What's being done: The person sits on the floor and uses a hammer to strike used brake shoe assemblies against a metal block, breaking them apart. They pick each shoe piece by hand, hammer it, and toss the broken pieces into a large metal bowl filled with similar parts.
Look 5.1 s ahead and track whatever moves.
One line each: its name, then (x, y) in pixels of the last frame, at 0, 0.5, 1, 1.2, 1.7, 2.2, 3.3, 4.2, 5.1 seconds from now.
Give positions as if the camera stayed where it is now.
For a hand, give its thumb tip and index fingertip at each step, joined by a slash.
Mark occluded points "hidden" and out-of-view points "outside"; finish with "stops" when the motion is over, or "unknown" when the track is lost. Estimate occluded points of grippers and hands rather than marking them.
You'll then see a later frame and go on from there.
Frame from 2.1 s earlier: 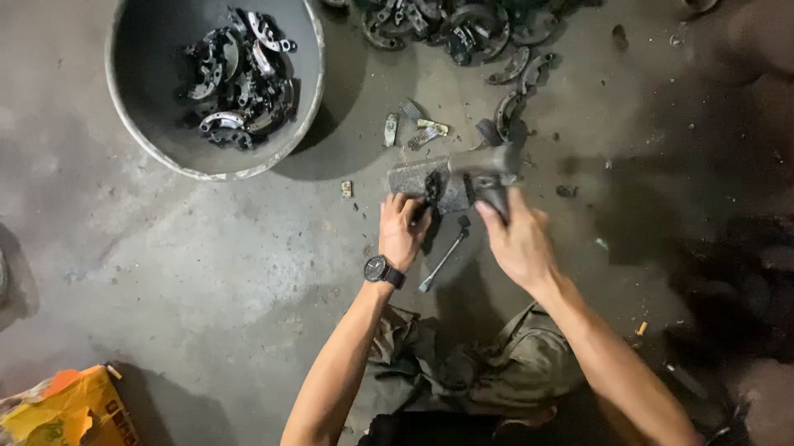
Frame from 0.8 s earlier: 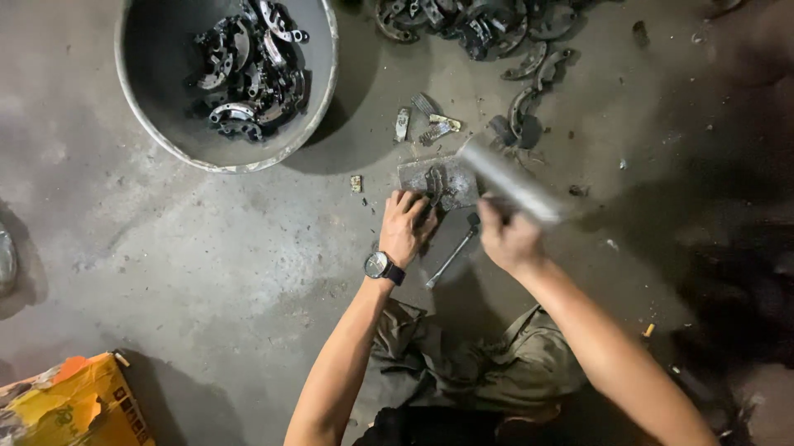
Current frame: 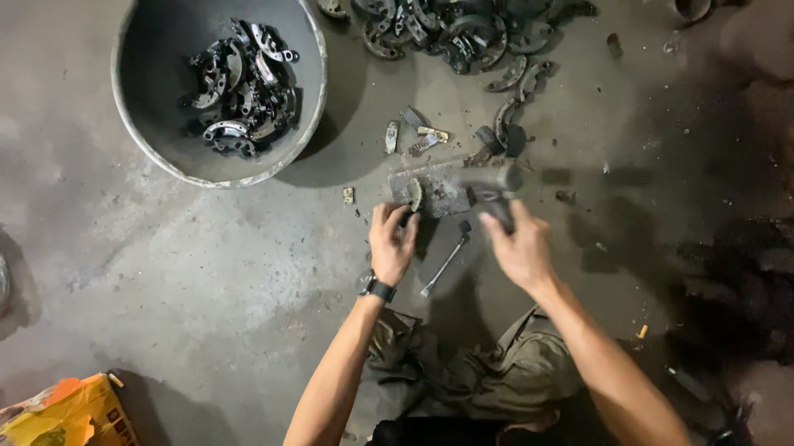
steel hammer: (493, 195) (578, 184) (571, 187) (571, 187) (571, 187) (571, 187) (572, 194) (559, 198) (576, 207)
curved brake shoe: (413, 198) (430, 218) (447, 228) (495, 199) (491, 201) (456, 191) hidden hidden hidden
thin steel chisel: (444, 266) (444, 266) (444, 266) (444, 266) (444, 266) (452, 251) (511, 173) (514, 177) (514, 179)
rectangular metal block: (429, 190) (429, 190) (429, 190) (429, 189) (406, 195) stops
left hand: (415, 217)/(407, 207) (406, 231)/(419, 232) (421, 226)/(422, 240) (429, 227)/(404, 162) (392, 233)/(380, 170) (436, 270)/(437, 259) (476, 184)/(481, 175) (471, 190)/(492, 178) (470, 194)/(480, 186)
right hand: (487, 217)/(496, 213) (568, 205)/(588, 195) (468, 236)/(464, 213) (501, 215)/(504, 205) (481, 211)/(491, 194) (447, 203)/(457, 197) (558, 221)/(586, 203) (544, 220)/(544, 199) (556, 233)/(562, 205)

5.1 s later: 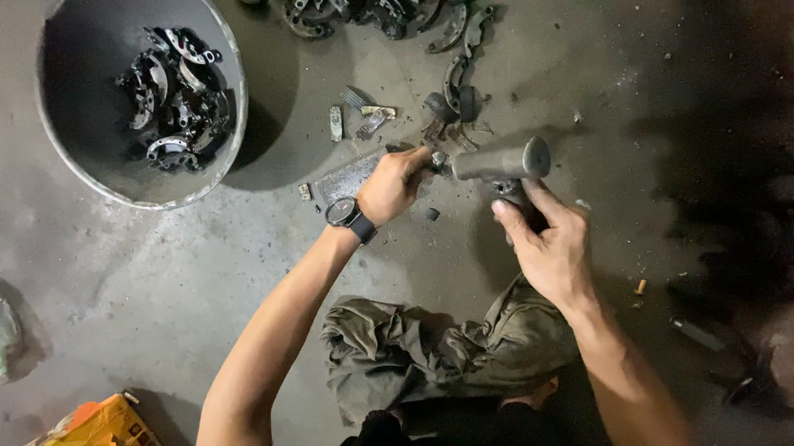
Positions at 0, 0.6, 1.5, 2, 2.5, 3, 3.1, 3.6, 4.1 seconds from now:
steel hammer: (509, 183) (493, 193) (518, 195) (509, 206) (501, 213) (525, 171) (539, 166) (538, 177) (538, 177)
curved brake shoe: hidden hidden hidden hidden hidden (394, 171) (394, 171) (376, 162) (392, 162)
thin steel chisel: (434, 162) (439, 173) (440, 169) (440, 181) (431, 180) (373, 151) (355, 150) (340, 156) (325, 157)
left hand: (419, 175)/(426, 165) (419, 184)/(446, 166) (412, 185)/(434, 170) (412, 189)/(436, 172) (406, 194)/(434, 172) (374, 169)/(377, 152) (363, 165)/(355, 158) (352, 165)/(349, 159) (337, 161)/(336, 159)
right hand: (500, 212)/(508, 176) (491, 216)/(494, 193) (503, 214)/(509, 189) (500, 231)/(504, 204) (491, 230)/(497, 210) (519, 192)/(537, 152) (532, 188)/(550, 153) (388, 159)/(395, 136) (408, 183)/(411, 168)

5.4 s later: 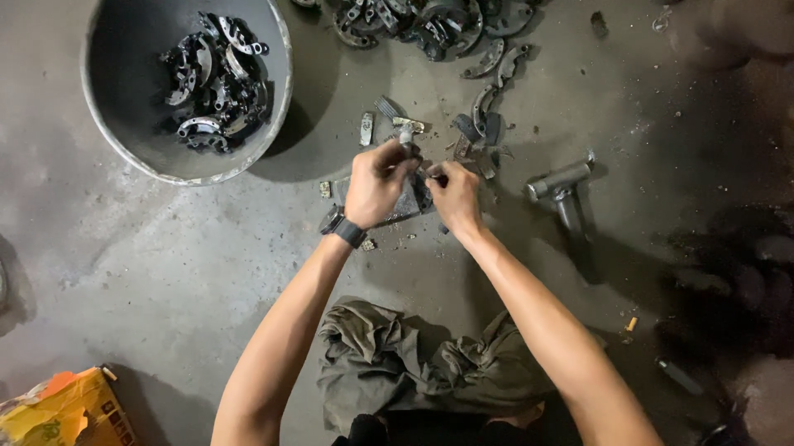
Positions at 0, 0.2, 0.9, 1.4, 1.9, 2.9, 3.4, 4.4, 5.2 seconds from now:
steel hammer: (567, 202) (567, 202) (571, 203) (523, 184) (544, 181) (548, 180) (531, 153) (526, 156) (520, 168)
curved brake shoe: (423, 190) (463, 193) stops
thin steel chisel: (408, 142) (431, 153) (467, 158) (464, 163) (469, 160) (463, 158) (467, 159) (462, 166) (455, 179)
left hand: (408, 161)/(406, 158) (425, 161)/(435, 148) (456, 170)/(459, 163) (455, 174)/(463, 166) (453, 173)/(464, 161) (448, 170)/(456, 160) (454, 170)/(478, 150) (453, 178)/(461, 167) (437, 196)/(457, 179)
right hand: (429, 180)/(433, 171) (468, 175)/(468, 164) (560, 213)/(582, 194) (513, 190)/(514, 173) (528, 193)/(522, 182) (534, 192)/(528, 174) (528, 159)/(524, 152) (524, 162)/(522, 156) (511, 186)/(509, 184)

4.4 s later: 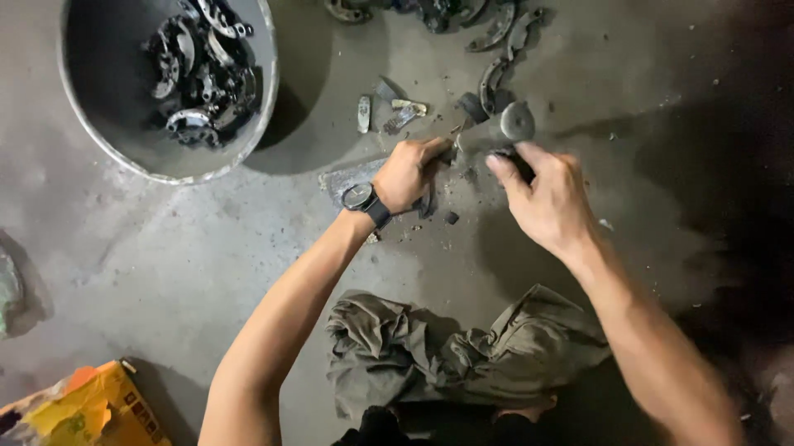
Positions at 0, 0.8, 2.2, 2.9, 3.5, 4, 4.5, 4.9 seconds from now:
steel hammer: (504, 149) (498, 162) (487, 206) (504, 213) (490, 223) (497, 215) (508, 204) (511, 198)
thin steel chisel: (445, 152) (438, 169) (429, 180) (425, 178) (425, 181) (434, 172) (440, 172) (443, 171)
left hand: (436, 166)/(444, 154) (420, 186)/(441, 168) (416, 194)/(439, 173) (420, 190)/(425, 175) (416, 196)/(426, 174) (422, 189)/(439, 171) (418, 187)/(437, 171) (425, 185)/(442, 166)
right hand: (506, 153)/(504, 144) (492, 181)/(491, 176) (481, 213)/(483, 202) (488, 219)/(489, 204) (477, 231)/(480, 224) (482, 222)/(484, 210) (495, 213)/(493, 196) (493, 205)/(491, 187)

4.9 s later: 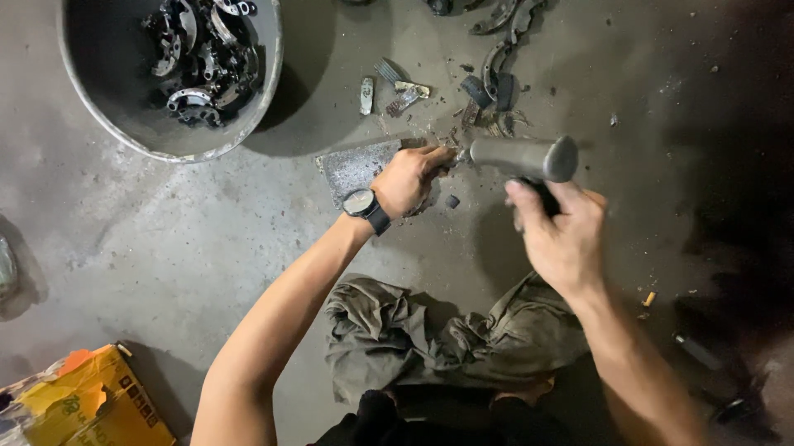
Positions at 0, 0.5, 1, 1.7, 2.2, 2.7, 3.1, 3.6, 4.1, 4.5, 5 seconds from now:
steel hammer: (526, 181) (506, 158) (498, 202) (526, 182) (601, 178) (593, 191) (593, 191) (593, 191) (593, 191) (608, 170) (622, 174)
curved brake shoe: (429, 198) (429, 198) (429, 198) (429, 198) (405, 219) (410, 244) (398, 241) (402, 170) (416, 166) stops
thin steel chisel: (455, 156) (448, 166) (434, 180) (426, 182) (427, 261) (427, 261) (427, 261) (427, 261) (449, 249) (426, 209) (489, 147)
left hand: (435, 172)/(453, 154) (426, 184)/(448, 161) (417, 196)/(431, 171) (426, 200)/(429, 184) (396, 248)/(394, 232) (407, 252)/(409, 235) (401, 244)/(405, 230) (354, 227)/(327, 162) (427, 252)/(431, 230) (419, 207)/(424, 190) (446, 167)/(459, 155)
right hand: (506, 189)/(505, 172) (500, 171)/(504, 175) (474, 206)/(475, 186) (506, 190)/(511, 174) (583, 189)/(614, 165) (483, 226)/(472, 194) (430, 237)/(428, 214) (413, 173)/(419, 163) (552, 165)/(564, 151) (586, 185)/(618, 164) (556, 194)/(558, 186)

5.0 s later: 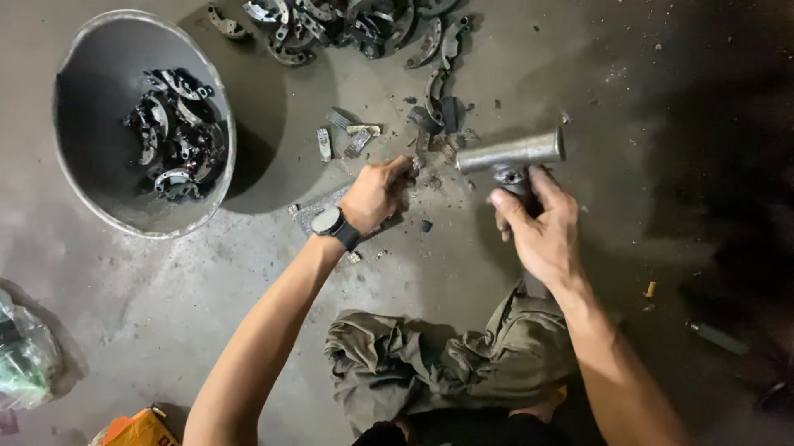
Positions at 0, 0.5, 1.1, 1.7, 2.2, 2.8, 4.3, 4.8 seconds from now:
steel hammer: (514, 176) (479, 174) (484, 177) (485, 168) stops
curved brake shoe: (374, 192) (374, 192) (374, 192) (357, 191) (367, 181) (381, 195) (371, 177) (374, 168)
thin steel chisel: (412, 167) (416, 168) (327, 167) (257, 193) (272, 194) (264, 200) (275, 192) (279, 192)
left hand: (398, 188)/(406, 174) (402, 196)/(420, 169) (339, 173)/(337, 165) (302, 182)/(300, 183) (313, 183)/(308, 185) (309, 187)/(308, 187) (323, 187)/(320, 188) (319, 183)/(318, 184)
right hand: (497, 196)/(499, 187) (472, 195)/(478, 172) (482, 182)/(491, 147) (358, 177)/(348, 151) (382, 206)/(372, 198) (390, 204)/(380, 176) (374, 199)/(389, 175) (372, 181)/(378, 161)

